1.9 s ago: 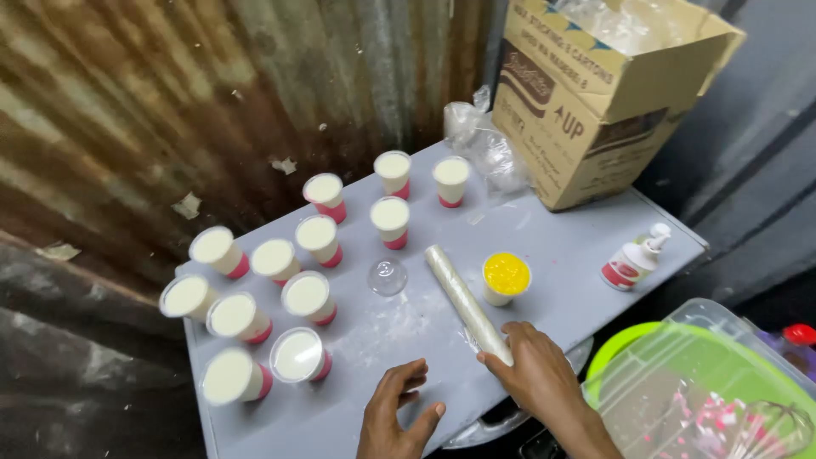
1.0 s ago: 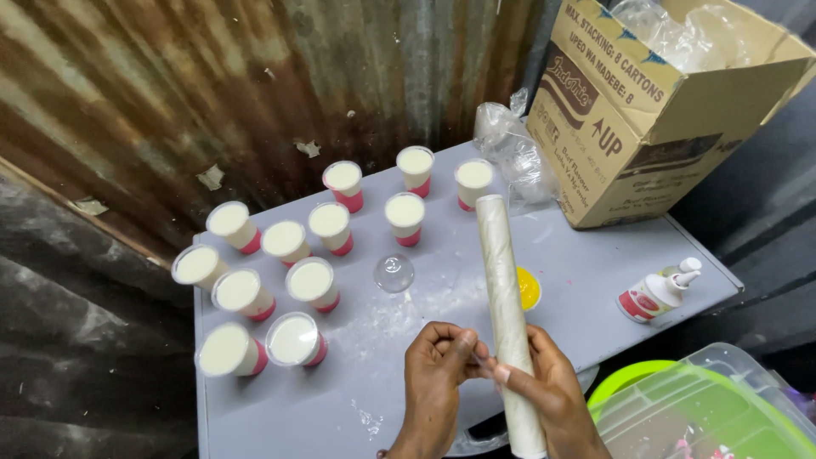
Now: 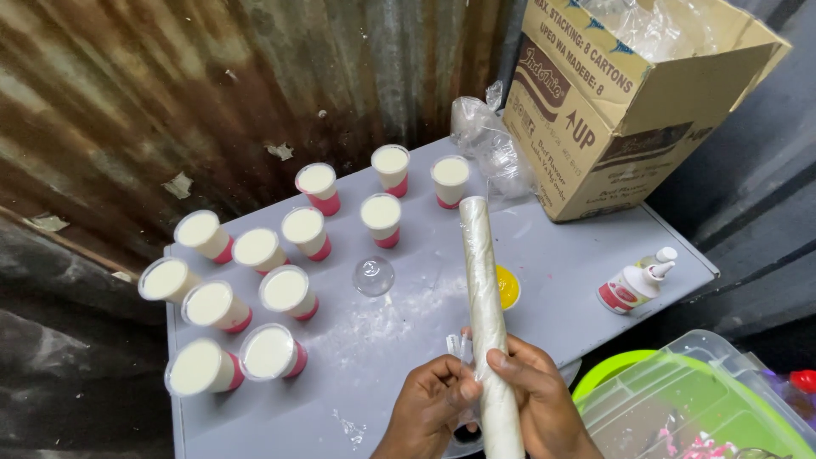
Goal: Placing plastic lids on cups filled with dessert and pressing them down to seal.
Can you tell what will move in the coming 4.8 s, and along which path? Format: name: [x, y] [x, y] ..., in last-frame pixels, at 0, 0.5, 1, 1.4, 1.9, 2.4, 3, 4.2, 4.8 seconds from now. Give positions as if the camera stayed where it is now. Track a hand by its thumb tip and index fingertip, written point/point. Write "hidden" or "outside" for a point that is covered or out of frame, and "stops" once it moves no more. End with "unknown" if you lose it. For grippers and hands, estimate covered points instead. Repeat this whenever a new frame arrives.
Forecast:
roll of cling film: [488, 329] [507, 310] [513, 304] [537, 276] [531, 254] [526, 256] [503, 263] [419, 322] [418, 322]
yellow-topped dessert cup: [507, 289] [507, 289] [507, 289] [507, 289] [507, 289] [507, 289] [507, 289] [371, 364] [371, 361]
piece of clear cling film: hidden [471, 358] [492, 356] [499, 279] [498, 277] [494, 280] [471, 292] [386, 359] [386, 360]
left hand: [476, 383]/[472, 387] [458, 363]/[455, 399] [487, 318]/[491, 330] [469, 270]/[480, 279] [482, 254]/[484, 272] [473, 256]/[476, 269] [451, 260]/[455, 274] [361, 325]/[369, 340] [358, 338]/[362, 333]
right hand: [490, 354]/[462, 332] [487, 348]/[491, 329] [510, 329]/[504, 312] [506, 292]/[520, 291] [511, 251]/[520, 262] [507, 255]/[521, 261] [486, 259]/[493, 272] [401, 320]/[411, 325] [401, 320]/[414, 328]

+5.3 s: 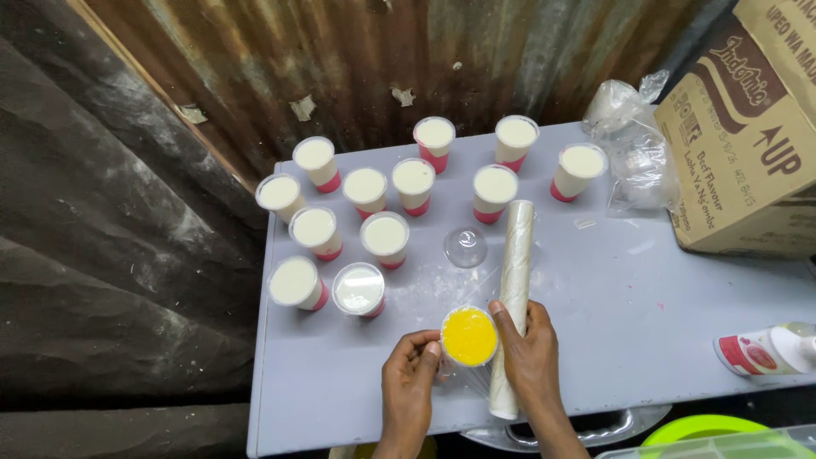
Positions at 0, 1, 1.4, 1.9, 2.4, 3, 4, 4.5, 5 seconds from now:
roll of cling film: [513, 309] [511, 315] [508, 316] [503, 321] [503, 319] [502, 319] [500, 318] [502, 317] [498, 324]
razor blade: hidden hidden hidden hidden hidden [529, 351] [479, 368] [448, 398] [513, 353]
left hand: [435, 345]/[442, 338] [463, 366]/[457, 369] [488, 386]/[478, 372] [489, 383]/[481, 360] [479, 379]/[477, 361] [484, 388]/[473, 375] [483, 384]/[471, 369] [468, 391]/[465, 385] [482, 397]/[464, 358]
right hand: [495, 302]/[503, 313] [500, 307]/[500, 318] [503, 308]/[497, 321] [541, 349]/[533, 325] [568, 420]/[566, 394] [544, 355]/[541, 341] [486, 378]/[486, 375] [457, 403]/[455, 401] [528, 357]/[515, 342]

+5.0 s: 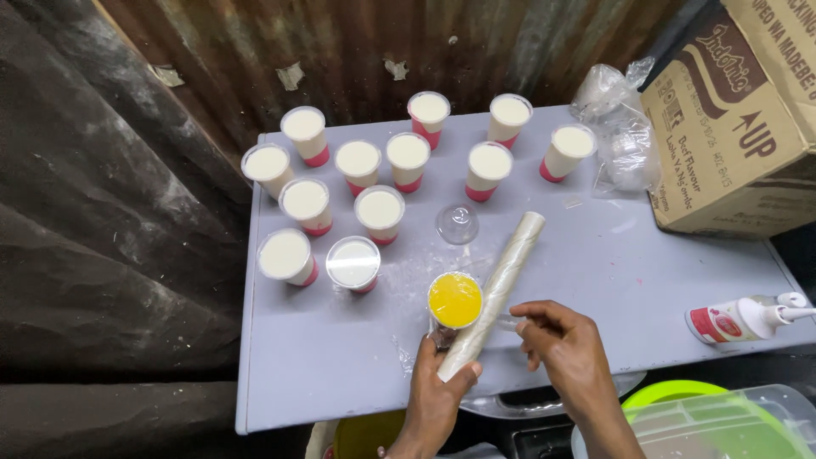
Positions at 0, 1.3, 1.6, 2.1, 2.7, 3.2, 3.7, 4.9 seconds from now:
roll of cling film: [492, 297] [494, 303] [501, 307] [525, 318] [577, 302] [602, 324] [621, 303] [618, 271]
razor blade: [509, 323] [467, 256] [454, 250] [572, 250] [624, 285] hidden hidden hidden
left hand: [476, 366]/[457, 330] [472, 369]/[456, 330] [474, 371]/[460, 334] [503, 383]/[490, 343] [546, 379]/[533, 332] [530, 370]/[548, 353] [557, 358]/[577, 337] [435, 320]/[433, 328]
right hand: [523, 327]/[509, 313] [476, 247]/[463, 251] [461, 238]/[450, 243] [588, 250]/[582, 243] [592, 296]/[590, 287] [600, 284]/[614, 273] [586, 286]/[607, 284] [473, 261]/[455, 278]

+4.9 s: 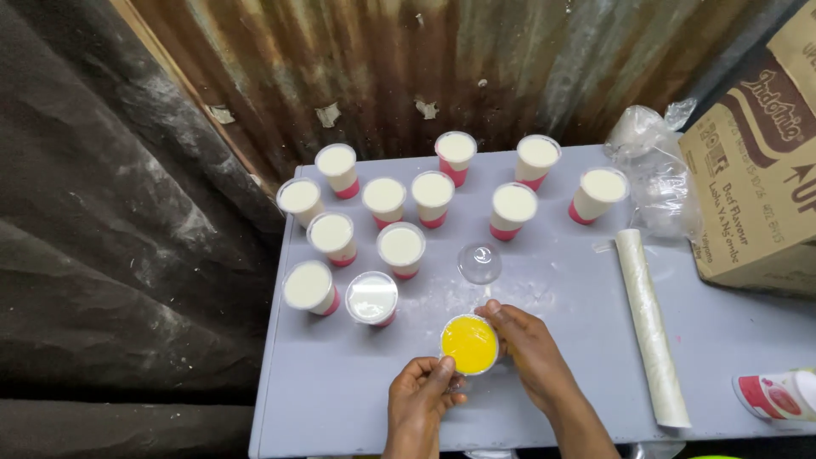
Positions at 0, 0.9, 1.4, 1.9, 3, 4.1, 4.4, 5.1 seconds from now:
yellow-topped dessert cup: [469, 346] [468, 350] [467, 352] [466, 351] [457, 347] [451, 345] stops
piece of clear cling film: [469, 344] [468, 348] [467, 350] [466, 350] [457, 346] [451, 344] stops
left hand: [449, 360]/[447, 368] [439, 368]/[431, 361] [438, 371]/[447, 369] [450, 377]/[452, 380] [427, 374]/[434, 367] [430, 365]/[421, 367] [431, 364]/[425, 361] [447, 372]/[442, 373]
right hand: [490, 304]/[472, 318] [486, 306]/[479, 319] [486, 308]/[480, 321] [495, 314]/[486, 325] [496, 329]/[487, 342] [483, 344]/[481, 347] stops

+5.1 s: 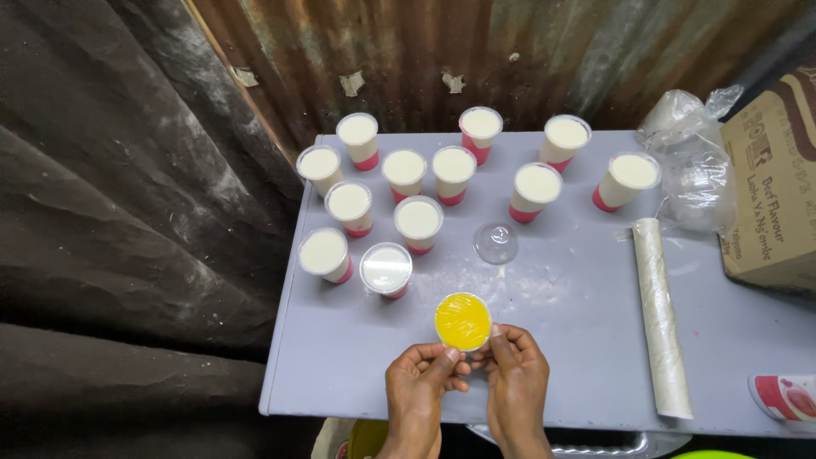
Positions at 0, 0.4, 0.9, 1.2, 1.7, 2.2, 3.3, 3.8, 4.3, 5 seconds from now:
yellow-topped dessert cup: [463, 323] [462, 322] [461, 321] [458, 319] [460, 319] [461, 318] [463, 318] [461, 318] [460, 316] [497, 301]
piece of clear cling film: [463, 321] [462, 321] [461, 320] [458, 318] [460, 317] [461, 317] [463, 317] [461, 317] [460, 313] [497, 299]
left hand: [456, 349]/[451, 350] [451, 352]/[449, 353] [454, 350]/[447, 350] [457, 349]/[445, 350] [447, 350]/[452, 347] [458, 345]/[464, 354] [458, 341]/[454, 347] [456, 343]/[428, 312] [457, 341]/[432, 305] [483, 322]/[474, 294]
right hand: [495, 329]/[489, 332] [494, 336]/[493, 331] [490, 341]/[485, 335] [484, 342]/[478, 344] [481, 342]/[472, 349] [479, 346]/[473, 352] [502, 331]/[502, 327] [494, 323]/[490, 318] [491, 321]/[484, 330] [513, 322]/[517, 325]

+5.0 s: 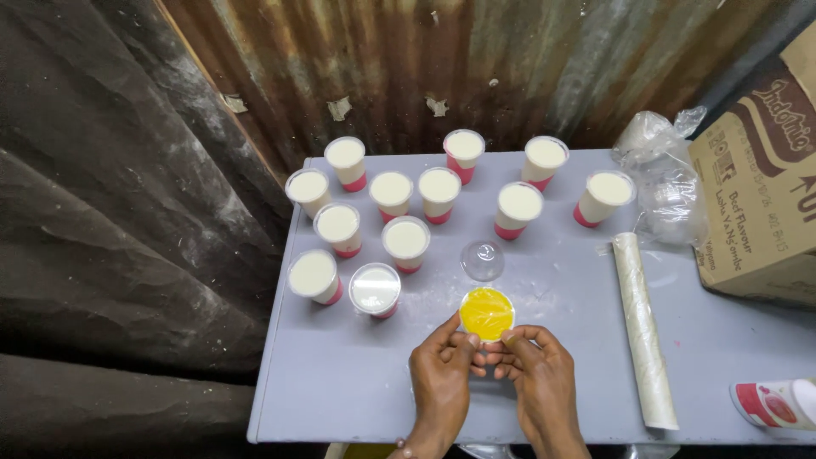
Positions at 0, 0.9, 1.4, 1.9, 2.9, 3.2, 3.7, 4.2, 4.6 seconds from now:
yellow-topped dessert cup: [487, 316] [549, 288] stops
white and pink dessert cup: [375, 291] [375, 291] [375, 291] [375, 291] [410, 315] [419, 320] [410, 320] stops
clear plastic dome lid: [482, 260] [482, 260] [460, 267] [436, 274] [429, 273] stops
piece of clear cling film: [487, 314] [553, 285] stops
left hand: [474, 337]/[465, 310] [419, 352]/[425, 347] [382, 342]/[350, 311] [359, 340]/[344, 311] [418, 341]/[404, 295] [417, 351]/[404, 290] [394, 314]/[401, 308] [392, 317]/[401, 313] [392, 322]/[398, 320]
right hand: [503, 336]/[508, 339] [541, 329]/[528, 340] [462, 273]/[473, 233] [437, 265]/[465, 240] [455, 293]/[459, 277] [408, 321]/[427, 283] [424, 294]/[414, 275] [419, 294]/[404, 290] [420, 296]/[413, 288]

